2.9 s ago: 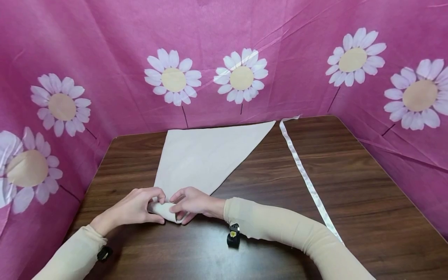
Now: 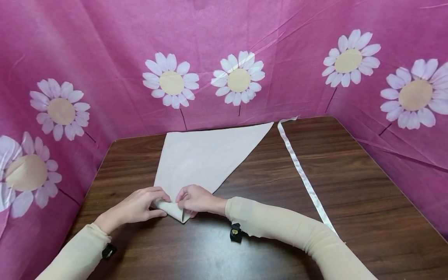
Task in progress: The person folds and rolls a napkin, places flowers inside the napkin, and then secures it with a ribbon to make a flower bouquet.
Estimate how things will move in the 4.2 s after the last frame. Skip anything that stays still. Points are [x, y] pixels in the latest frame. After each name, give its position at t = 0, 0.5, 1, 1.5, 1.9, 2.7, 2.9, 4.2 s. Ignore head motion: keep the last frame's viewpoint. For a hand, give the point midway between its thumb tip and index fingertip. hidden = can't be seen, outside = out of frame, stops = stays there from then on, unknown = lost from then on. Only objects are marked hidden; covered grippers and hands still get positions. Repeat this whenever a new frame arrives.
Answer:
right hand: [181, 207] [184, 214] [179, 218] [180, 216] [182, 214] [181, 215] [183, 214] [185, 207]

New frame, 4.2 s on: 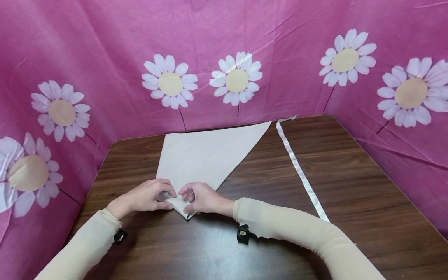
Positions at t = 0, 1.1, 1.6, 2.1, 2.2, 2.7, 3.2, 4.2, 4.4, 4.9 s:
left hand: [176, 205] [182, 197] [178, 194] [179, 201] [179, 200] [179, 198] [181, 198] [186, 191] [186, 189] [185, 184]
right hand: [184, 206] [194, 202] [199, 204] [199, 205] [199, 205] [200, 203] [192, 201] [199, 199] [201, 199] [207, 199]

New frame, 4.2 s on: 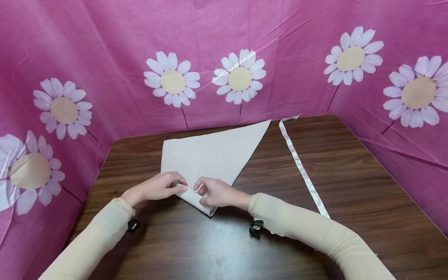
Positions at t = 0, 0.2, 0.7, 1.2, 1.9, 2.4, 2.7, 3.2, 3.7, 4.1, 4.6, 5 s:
left hand: [188, 190] [188, 188] [187, 183] [193, 195] [196, 190] [203, 191] [206, 190] [205, 187] [204, 182] [205, 191] [207, 194] [208, 194]
right hand: [201, 199] [203, 198] [209, 198] [211, 198] [213, 192] [216, 199] [218, 200] [220, 197] [223, 195] [226, 195] [229, 196] [231, 196]

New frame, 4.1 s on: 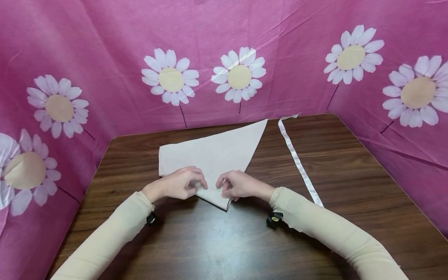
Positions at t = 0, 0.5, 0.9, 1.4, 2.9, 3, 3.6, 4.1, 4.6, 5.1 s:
cream cloth napkin: [212, 159] [213, 160] [213, 160] [216, 161] [219, 167] stops
left hand: [204, 190] [207, 194] [208, 193] [211, 195] [220, 193] [220, 192] [217, 191] [218, 197] [219, 201] [221, 201]
right hand: [225, 194] [229, 195] [230, 195] [226, 196] [235, 199] [235, 200] [238, 198] [242, 196] [243, 196] [247, 196]

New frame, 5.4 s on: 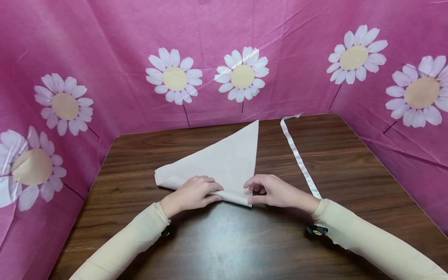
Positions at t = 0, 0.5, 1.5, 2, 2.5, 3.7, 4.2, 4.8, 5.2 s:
left hand: [226, 197] [234, 199] [238, 197] [235, 196] [233, 196] [236, 197] [236, 198] [238, 196] [236, 202]
right hand: [250, 197] [250, 203] [256, 197] [258, 194] [257, 191] [260, 196] stops

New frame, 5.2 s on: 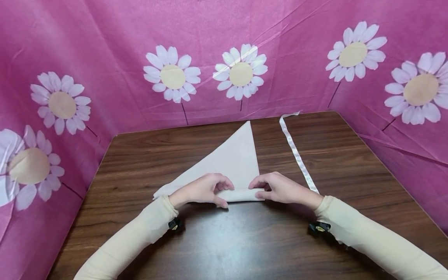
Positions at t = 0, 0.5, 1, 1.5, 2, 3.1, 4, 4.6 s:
right hand: [257, 195] [258, 190] [259, 190] [262, 190] [258, 197] [258, 184] stops

